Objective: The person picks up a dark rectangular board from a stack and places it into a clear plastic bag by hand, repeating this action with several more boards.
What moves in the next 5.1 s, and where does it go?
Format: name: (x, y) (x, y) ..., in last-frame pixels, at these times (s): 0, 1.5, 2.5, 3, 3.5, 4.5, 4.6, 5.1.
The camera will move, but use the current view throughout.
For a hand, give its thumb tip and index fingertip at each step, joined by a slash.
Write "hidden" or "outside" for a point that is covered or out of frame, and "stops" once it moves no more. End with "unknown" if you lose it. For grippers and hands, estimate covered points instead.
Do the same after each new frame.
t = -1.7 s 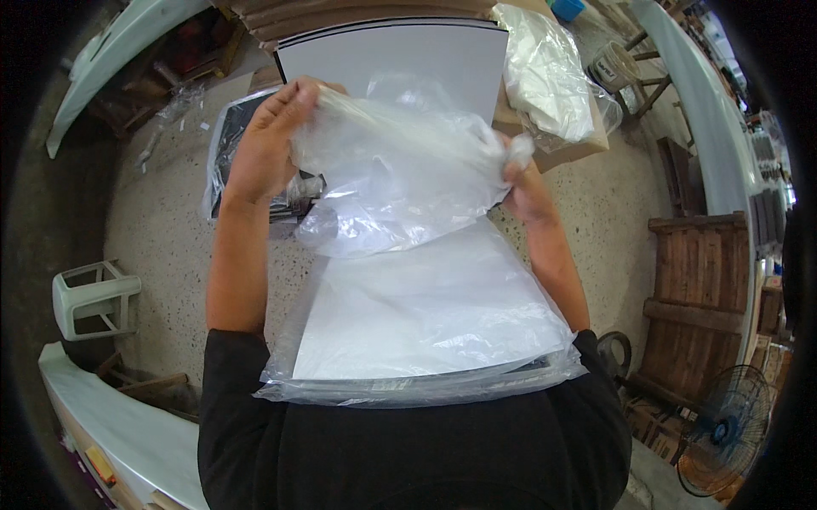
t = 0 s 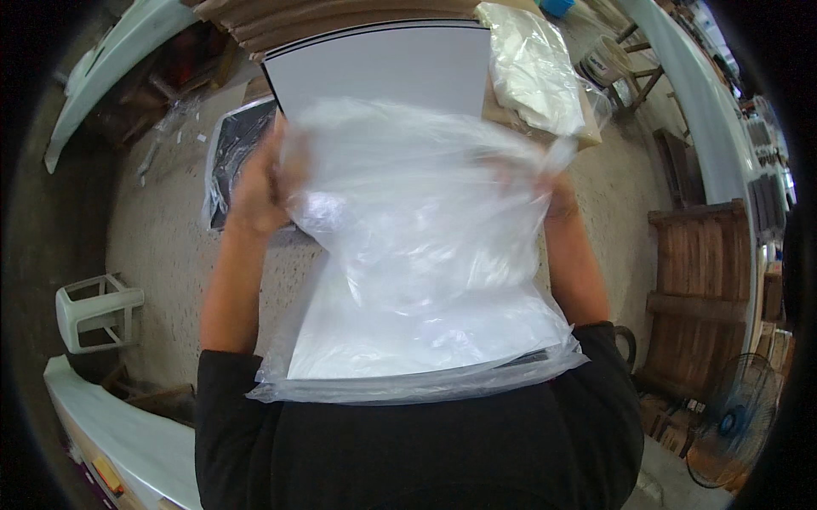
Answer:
black and grey rectangular board: (380, 92) (380, 92) (395, 193) (350, 165) (340, 173) (416, 323) (418, 320) (416, 312)
clear plastic bag: (419, 198) (380, 161) (397, 201) (351, 172) (338, 176) (416, 318) stops
clear plastic bag: hidden hidden hidden (419, 243) (511, 174) (476, 208) (478, 195) (491, 153)
left hand: (294, 141)/(319, 145) (260, 149)/(220, 125) (283, 219)/(283, 212) (274, 264)/(270, 255) (287, 269)/(281, 262) (335, 222)/(335, 225) (334, 220)/(332, 223) (468, 218)/(462, 161)
right hand: (528, 175)/(505, 177) (525, 155)/(519, 113) (563, 162)/(536, 143) (481, 213)/(474, 213) (529, 169)/(520, 163) (455, 239)/(455, 241) (463, 217)/(465, 216) (558, 77)/(501, 53)

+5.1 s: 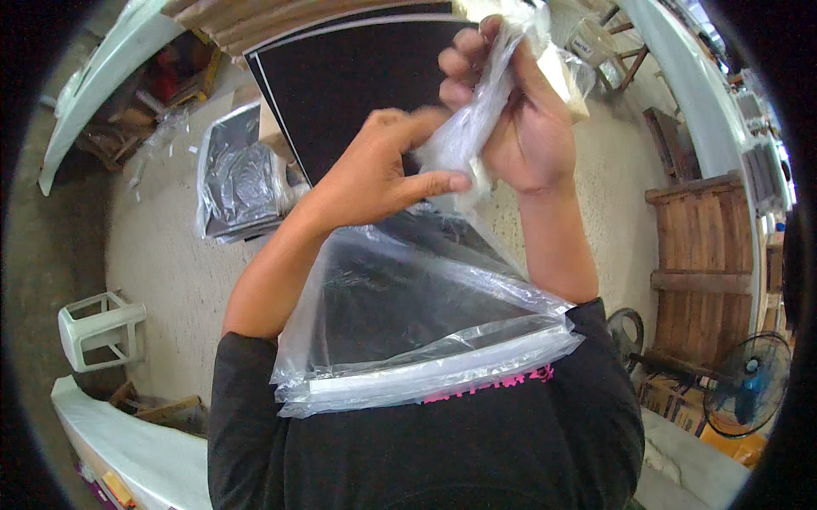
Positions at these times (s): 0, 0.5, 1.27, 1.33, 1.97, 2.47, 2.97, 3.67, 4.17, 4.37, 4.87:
black and grey rectangular board: (351, 102) (351, 102) (351, 102) (351, 102) (351, 102) (351, 102) (351, 102) (383, 145) (404, 213) (411, 289) (415, 300)
clear plastic bag: (475, 121) (410, 139) (406, 138) (402, 138) (389, 133) (384, 148) (417, 169) (394, 151) (404, 211) (412, 291) (415, 300)
clear plastic bag: hidden hidden hidden hidden hidden hidden hidden hidden hidden (493, 198) (420, 133)
left hand: (458, 190)/(448, 136) (408, 118)/(399, 88) (393, 81)/(391, 97) (385, 75)/(386, 93) (367, 77)/(367, 89) (333, 155)/(340, 161) (311, 153)/(321, 159) (282, 172)/(287, 158) (326, 234)/(328, 233) (320, 224)/(319, 218) (383, 99)/(386, 105)
right hand: (532, 40)/(474, 21) (449, 56)/(440, 46) (437, 86)/(429, 74) (431, 83)/(423, 74) (425, 66)/(412, 70) (492, 149)/(480, 142) (527, 113)/(499, 103) (525, 123)/(529, 104) (469, 210)/(462, 207) (482, 154)/(478, 148) (439, 87)/(409, 84)

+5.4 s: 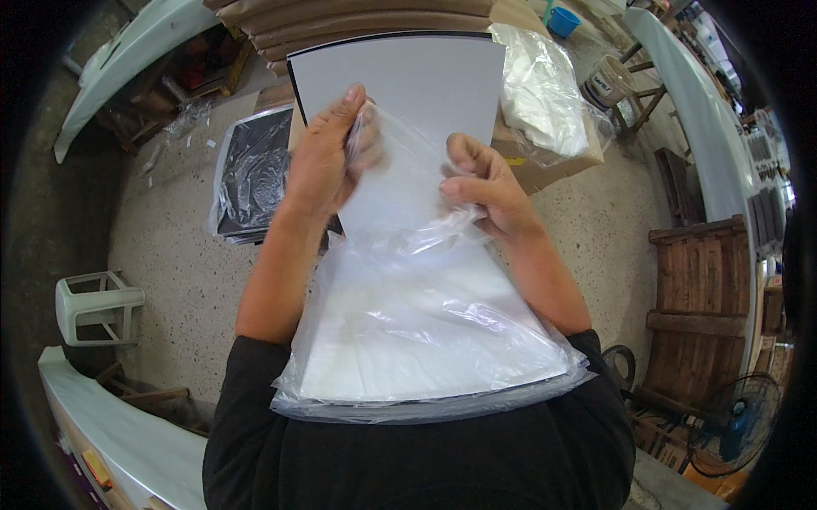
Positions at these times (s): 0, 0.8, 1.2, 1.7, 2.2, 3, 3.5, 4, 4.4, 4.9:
black and grey rectangular board: (402, 121) (402, 121) (383, 142) (403, 234) (331, 265) (416, 330) (414, 336) (420, 326) stops
clear plastic bag: (411, 178) (437, 179) (367, 82) (404, 234) (321, 265) (415, 331) (414, 336) (420, 326) stops
left hand: (379, 116)/(400, 140) (316, 197)/(338, 202) (284, 102)/(288, 67) (313, 180)/(325, 186) (278, 274)/(311, 266) (334, 252)/(330, 250) (332, 232)/(330, 235) (517, 122)/(517, 117) (527, 112)/(531, 75) (529, 114)/(517, 97)
right hand: (467, 163)/(472, 150) (541, 159)/(511, 134) (516, 79)/(503, 42) (491, 173)/(481, 171) (511, 244)/(463, 235) (471, 247)/(474, 252) (472, 212)/(473, 213) (546, 102)/(546, 100) (534, 111)/(540, 99) (547, 88)/(549, 92)

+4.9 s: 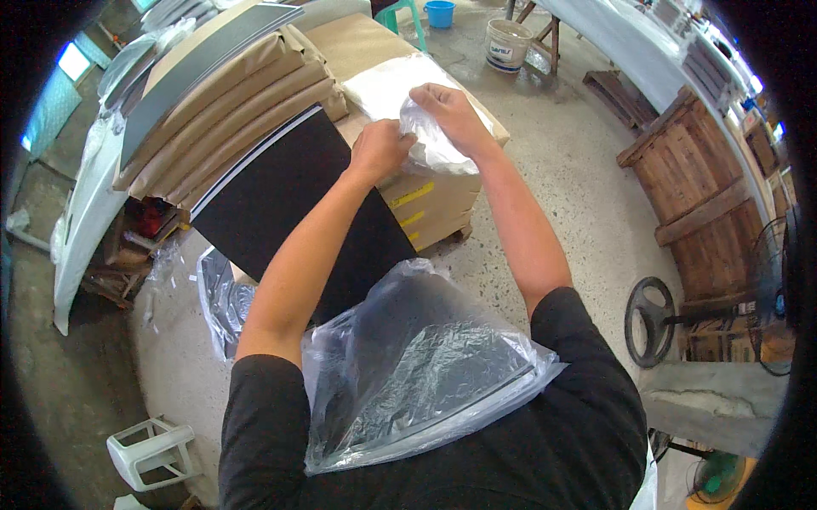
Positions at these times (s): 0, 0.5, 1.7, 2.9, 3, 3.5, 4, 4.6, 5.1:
bunch of clear plastic bags: (424, 127) (416, 119) (249, 235) (285, 254) (282, 254) (271, 256) (272, 255) (268, 252) (257, 256)
left hand: (414, 142)/(398, 131) (425, 128)/(422, 115) (252, 256)/(252, 239) (256, 242)/(251, 241) (237, 247)/(234, 248) (278, 236)/(263, 226) (278, 203)/(258, 191) (243, 212)/(210, 212) (261, 224)/(225, 204)
right hand: (407, 113)/(418, 111) (443, 121)/(442, 109) (319, 288)/(307, 239) (353, 192)/(325, 196) (354, 190)/(329, 193) (345, 190)/(322, 191) (290, 212)/(300, 153) (278, 161)/(274, 160) (284, 166)/(271, 170)

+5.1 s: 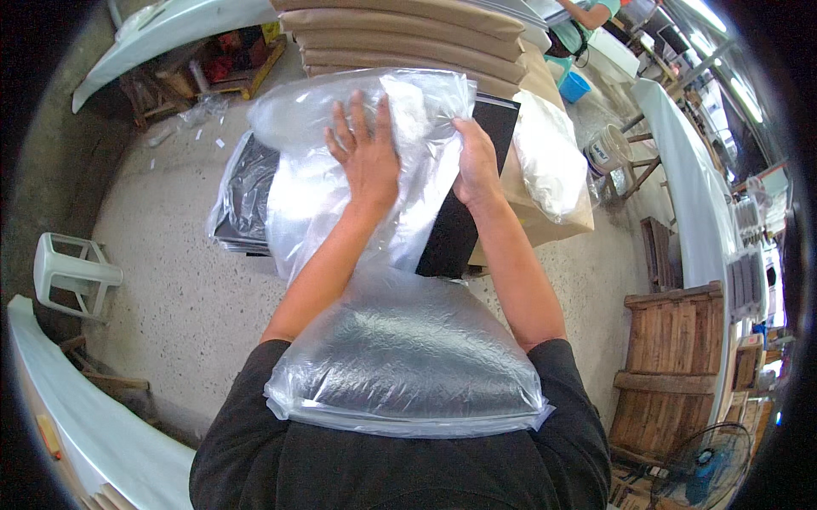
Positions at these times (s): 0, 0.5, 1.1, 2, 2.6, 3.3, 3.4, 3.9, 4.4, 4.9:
bunch of clear plastic bags: (364, 166) (371, 159) (384, 150) (380, 177) (416, 224) (406, 191) (448, 226) (436, 228) (479, 203) (458, 222)
left hand: (384, 143)/(377, 101) (417, 113)/(386, 73) (426, 236)/(427, 215) (378, 96)/(362, 102) (476, 333)/(475, 327) (476, 308)/(507, 263) (479, 226)/(482, 137) (492, 214)/(487, 210) (393, 131)/(391, 141) (452, 177)/(446, 182)
right hand: (457, 119)/(439, 112) (452, 110)/(442, 104) (464, 88)/(455, 87) (510, 183)/(513, 163) (435, 173)/(429, 168) (472, 144)/(460, 141) (483, 153)/(467, 152) (458, 160)/(435, 165) (579, 190)/(544, 172) (483, 189)/(480, 176)

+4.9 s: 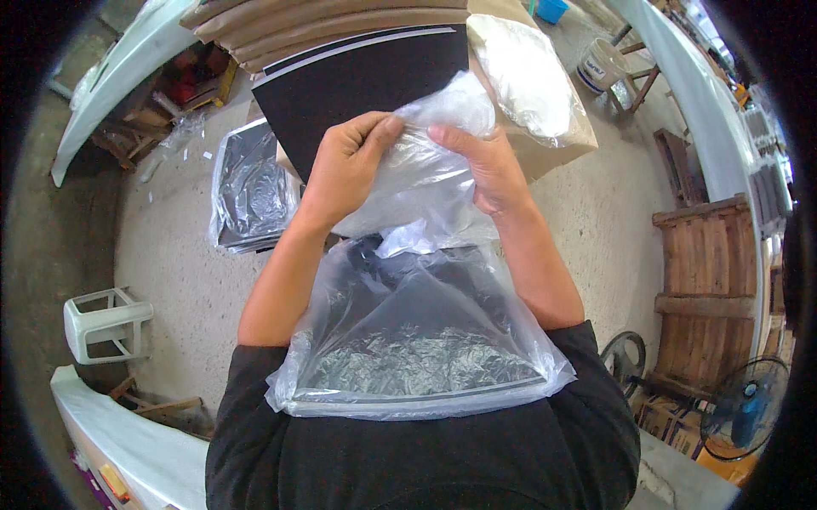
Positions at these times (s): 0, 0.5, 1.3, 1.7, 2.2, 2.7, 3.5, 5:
black and grey rectangular board: (357, 99) (357, 99) (357, 99) (357, 99) (357, 99) (357, 99) (357, 99) (424, 295)
bunch of clear plastic bags: (421, 172) (408, 170) (421, 176) (420, 179) (411, 177) (441, 195) (404, 206) (531, 208)
left hand: (402, 125)/(400, 132) (393, 130)/(388, 129) (387, 115)/(383, 125) (392, 114)/(397, 117) (354, 93)/(367, 111) (387, 222)/(382, 216) (290, 243)/(323, 192) (336, 236)/(333, 224)
right hand: (436, 129)/(433, 116) (435, 109)/(430, 101) (462, 138)/(450, 128) (480, 121)/(467, 114) (473, 139)/(454, 134) (530, 174)/(511, 154) (501, 167)/(499, 152) (551, 164)/(557, 164)

